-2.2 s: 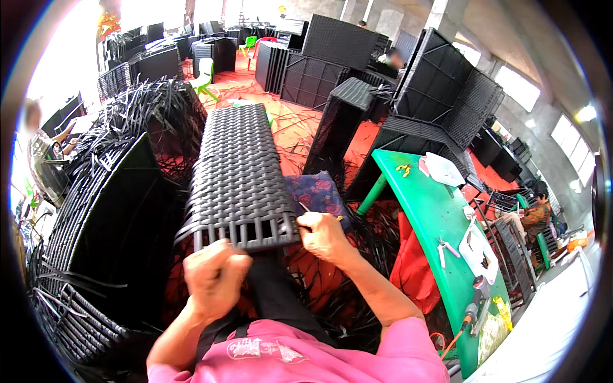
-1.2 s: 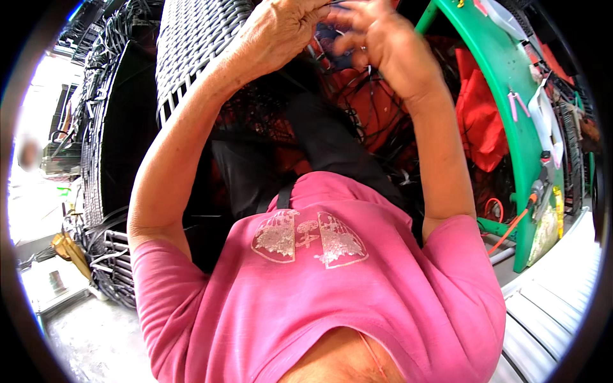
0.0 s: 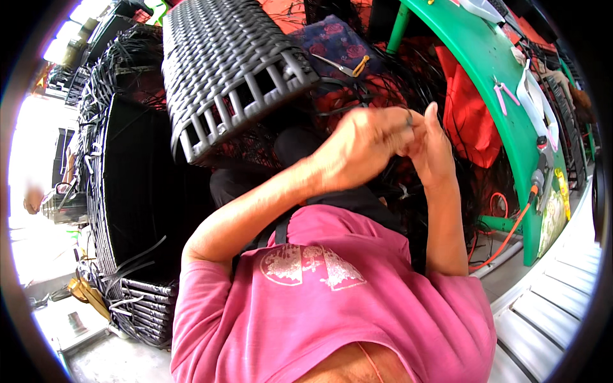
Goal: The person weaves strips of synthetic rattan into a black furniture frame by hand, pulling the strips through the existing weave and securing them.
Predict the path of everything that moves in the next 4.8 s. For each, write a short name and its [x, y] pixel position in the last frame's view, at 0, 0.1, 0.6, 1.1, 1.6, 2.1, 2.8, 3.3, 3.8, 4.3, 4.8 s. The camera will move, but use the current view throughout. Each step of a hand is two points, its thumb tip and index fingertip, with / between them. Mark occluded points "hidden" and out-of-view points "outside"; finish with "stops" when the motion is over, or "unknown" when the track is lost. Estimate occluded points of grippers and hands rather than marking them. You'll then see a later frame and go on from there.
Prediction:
black woven rattan furniture frame: [228, 65] [228, 65] [228, 65] [228, 65] [228, 65] [228, 65] [222, 42] [218, 42] [214, 34] [217, 46] [224, 44]
black synthetic rattan strip: [409, 120] [408, 126] [406, 113] [391, 114] [403, 103] [352, 81] [299, 61] [306, 61] [265, 51] [270, 78] [258, 86]
left hand: [413, 139]/[402, 147] [409, 195]/[400, 194] [405, 152]/[398, 143] [412, 128]/[416, 152] [413, 174]/[408, 139] [381, 83]/[397, 104] [269, 84]/[270, 73] [275, 81]/[275, 78] [254, 56]/[254, 55] [242, 98]/[241, 90] [249, 99]/[249, 92]
right hand: [428, 102]/[386, 116] [425, 98]/[389, 102] [421, 136]/[418, 122] [436, 132]/[411, 133] [405, 129]/[396, 130] [433, 115]/[428, 111] [320, 53]/[325, 52] [323, 51]/[328, 50] [284, 44]/[285, 36] [281, 69]/[282, 69] [265, 74]/[266, 75]

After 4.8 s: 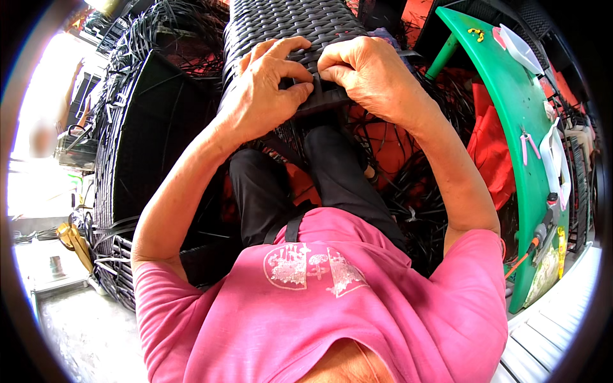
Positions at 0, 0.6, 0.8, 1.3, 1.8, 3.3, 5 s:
black woven rattan furniture frame: [295, 27] [287, 23] [285, 27] [278, 30] [281, 33] [270, 37] [258, 51]
black synthetic rattan strip: [318, 79] [305, 64] [274, 68] [279, 68] [291, 80] [264, 80] [280, 107]
left hand: [305, 88]/[306, 81] [288, 78]/[291, 76] [250, 68]/[257, 66] [274, 102]/[271, 94] [272, 100]/[279, 87] [240, 80]/[248, 77] [275, 118]/[250, 99]
right hand: [330, 69]/[329, 70] [318, 60]/[315, 51] [295, 72]/[288, 63] [290, 73]/[293, 83] [304, 83]/[313, 80] [283, 74]/[280, 65] [298, 103]/[290, 102]

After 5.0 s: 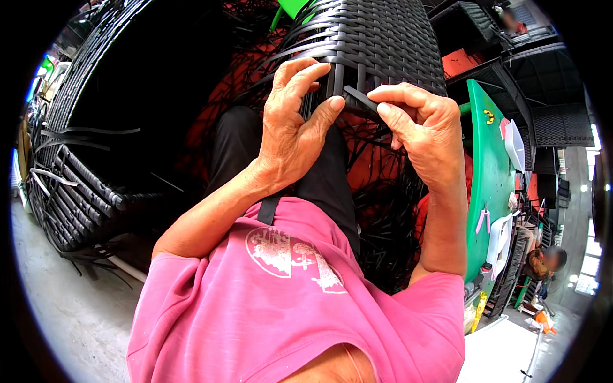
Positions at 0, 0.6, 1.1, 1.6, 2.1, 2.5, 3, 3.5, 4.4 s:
black woven rattan furniture frame: [378, 38] [370, 34] [366, 34] [384, 52] [373, 49] [377, 48] [370, 46] [376, 51] [378, 47]
black synthetic rattan strip: [360, 98] [351, 93] [287, 47] [346, 76] [308, 73] [338, 75] [257, 63] [283, 64] [283, 65]
left hand: [342, 103]/[330, 69] [339, 101]/[324, 68] [153, 38]/[157, 37] [302, 74]/[313, 59] [166, 124]/[160, 119] [285, 74]/[290, 62] [166, 66]/[164, 69] [215, 98]/[222, 105] [327, 82]/[325, 62]
right hand: [381, 107]/[372, 100] [364, 99]/[357, 89] [396, 88]/[407, 62] [455, 122]/[451, 106] [446, 134]/[447, 121] [468, 114]/[462, 98] [436, 116]/[451, 83] [447, 115]/[435, 126] [438, 99]/[424, 99]

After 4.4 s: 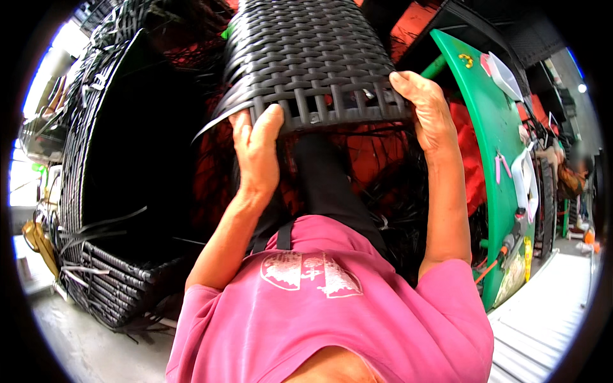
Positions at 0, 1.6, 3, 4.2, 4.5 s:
black woven rattan furniture frame: [311, 53] [326, 54] [274, 51] [239, 52] [237, 52]
left hand: [277, 111]/[270, 90] [327, 134]/[285, 88] [224, 134]/[218, 108] [236, 106]/[239, 95] [235, 100]/[241, 89]
right hand: [395, 74]/[384, 79] [220, 85]/[227, 63] outside [273, 110]/[288, 101] [274, 99]/[289, 91]

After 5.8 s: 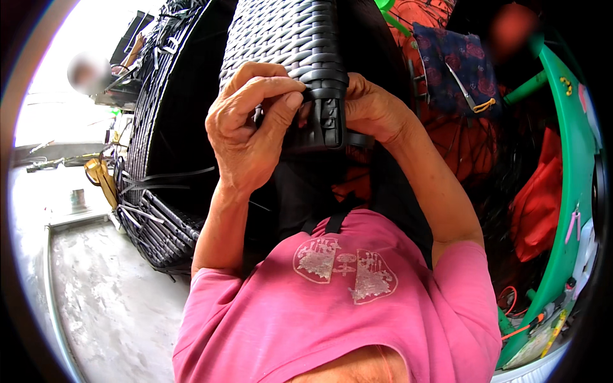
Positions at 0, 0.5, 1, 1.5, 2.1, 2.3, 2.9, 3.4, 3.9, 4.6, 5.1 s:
black woven rattan furniture frame: [289, 46] [270, 53] [263, 55] [265, 52] [258, 57] [265, 54] [278, 50] [273, 46] [274, 46] [256, 62] [284, 70]
black synthetic rattan strip: [324, 94] [330, 90] [348, 82] [348, 84] [328, 92] [326, 92] [360, 139] [356, 140] [369, 137] [371, 140] [339, 93]
left hand: [300, 95]/[299, 86] [284, 86]/[284, 82] [284, 88]/[281, 85] [280, 89]/[276, 85] [275, 90]/[277, 87] [276, 90]/[271, 89] [308, 127]/[299, 110] [306, 124]/[302, 110] [313, 121]/[307, 113] [282, 134]/[305, 117] [281, 128]/[283, 116]
right hand: [330, 110]/[310, 110] [347, 91]/[299, 72] [340, 66]/[310, 68] [342, 68]/[322, 58] [336, 103]/[311, 79] [332, 112]/[315, 95] [342, 124]/[322, 112] [328, 119]/[311, 108] [344, 113]/[309, 90] [353, 115]/[322, 99] [343, 112]/[343, 87]

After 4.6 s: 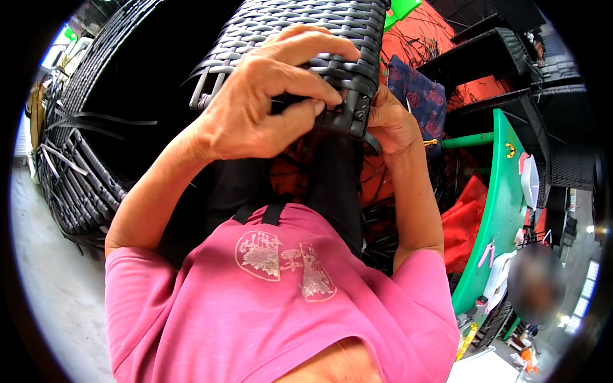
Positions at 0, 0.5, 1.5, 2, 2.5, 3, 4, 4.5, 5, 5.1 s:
black woven rattan furniture frame: [306, 24] [324, 46] [309, 65] [303, 62] [301, 63] [297, 64] [294, 61] [295, 48] [300, 62] [302, 64]
black synthetic rattan strip: [370, 141] [354, 89] [376, 97] [364, 99] [363, 156] [364, 151] [363, 107] [356, 105] [371, 113] [372, 115]
left hand: [300, 103]/[335, 97] [304, 97]/[314, 86] [340, 141]/[362, 130] [326, 116]/[362, 120] [327, 129]/[361, 128] [330, 143]/[363, 131] [315, 128]/[351, 111] [305, 118]/[308, 100] [335, 118]/[352, 115] [338, 124]/[356, 121]
right hand: [363, 114]/[335, 88] [351, 107]/[353, 86] [397, 122]/[381, 112] [388, 121]/[372, 110] [390, 122]/[373, 120] [395, 123]/[366, 117] [378, 136]/[363, 139] [377, 139]/[366, 137] [383, 146]/[369, 143] [382, 144]/[369, 141]

